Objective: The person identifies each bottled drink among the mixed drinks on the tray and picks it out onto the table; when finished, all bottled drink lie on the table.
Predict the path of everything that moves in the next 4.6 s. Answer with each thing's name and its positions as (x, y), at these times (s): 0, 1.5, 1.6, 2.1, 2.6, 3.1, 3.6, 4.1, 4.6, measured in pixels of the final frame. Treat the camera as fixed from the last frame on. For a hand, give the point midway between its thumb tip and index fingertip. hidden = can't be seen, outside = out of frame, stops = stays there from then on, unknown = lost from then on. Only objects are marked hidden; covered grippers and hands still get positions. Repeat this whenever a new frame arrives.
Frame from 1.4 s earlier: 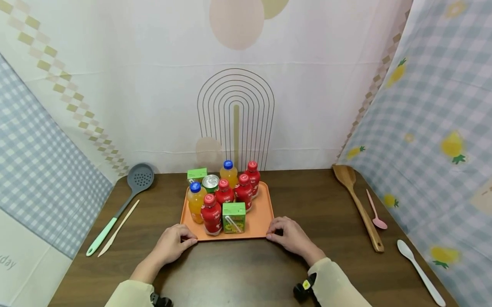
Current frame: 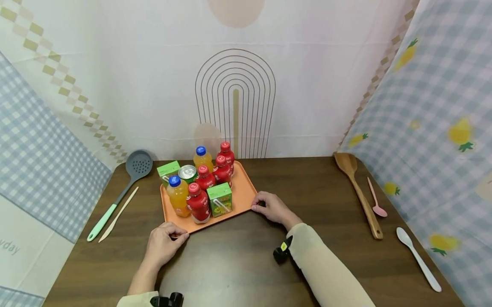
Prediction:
red drink bottle: (222, 171) (222, 171) (222, 171) (222, 171) (219, 171) (220, 171) (224, 175) (242, 178) (286, 178)
right hand: (254, 207) (252, 202) (252, 200) (229, 171) (219, 159) (219, 160) (222, 163) (240, 162) (288, 161)

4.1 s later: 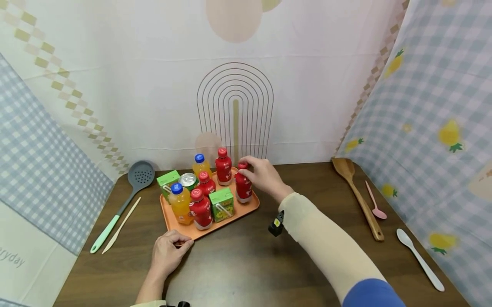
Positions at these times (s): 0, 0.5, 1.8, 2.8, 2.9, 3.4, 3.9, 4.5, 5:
red drink bottle: (244, 184) (286, 182) (323, 180) stops
right hand: (241, 168) (288, 166) (327, 164) (327, 163) (326, 163) (324, 162) (323, 161) (323, 160) (300, 148)

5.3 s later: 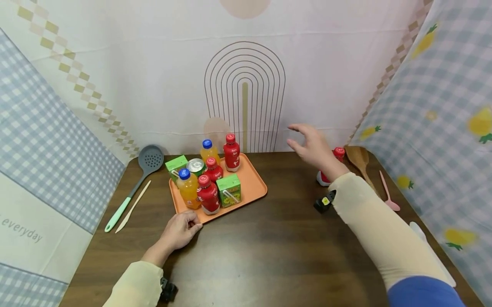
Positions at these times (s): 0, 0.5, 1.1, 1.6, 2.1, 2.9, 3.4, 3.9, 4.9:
red drink bottle: (231, 153) (231, 153) (232, 154) (232, 155) (235, 159) (243, 172) (247, 176) (253, 172) (308, 174)
right hand: (289, 134) (247, 136) (227, 140) (229, 139) (232, 145) (240, 156) (244, 160) (255, 155) (313, 157)

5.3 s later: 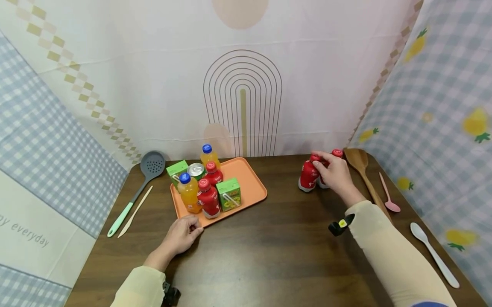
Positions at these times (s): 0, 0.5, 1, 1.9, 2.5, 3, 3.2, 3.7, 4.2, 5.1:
right hand: (315, 157) (313, 154) (314, 154) (315, 155) (313, 155) (312, 153) (312, 151) (296, 142) (245, 144) (206, 151)

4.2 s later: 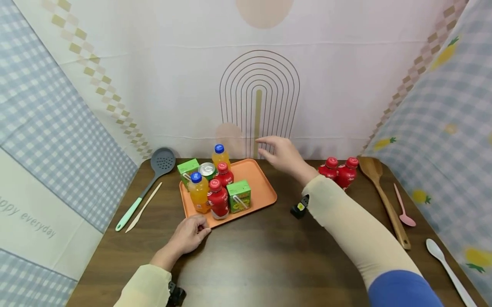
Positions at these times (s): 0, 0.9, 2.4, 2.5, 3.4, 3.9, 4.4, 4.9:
orange soda bottle with blue cap: (221, 158) (220, 160) (233, 167) (236, 169) (260, 180) (266, 185) stops
left hand: (211, 230) (211, 230) (220, 226) stops
right hand: (259, 146) (218, 151) (229, 155) (233, 156) (259, 163) (266, 168) (268, 168) (269, 171)

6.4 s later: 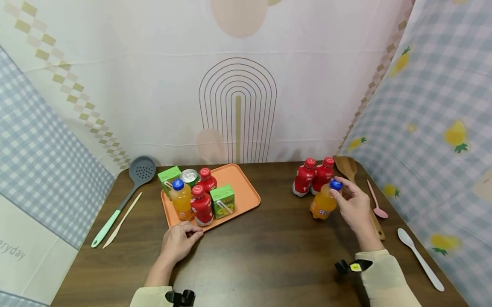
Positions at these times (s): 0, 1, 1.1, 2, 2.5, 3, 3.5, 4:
orange soda bottle with blue cap: (325, 200) (331, 195) stops
right hand: (334, 184) (339, 178) stops

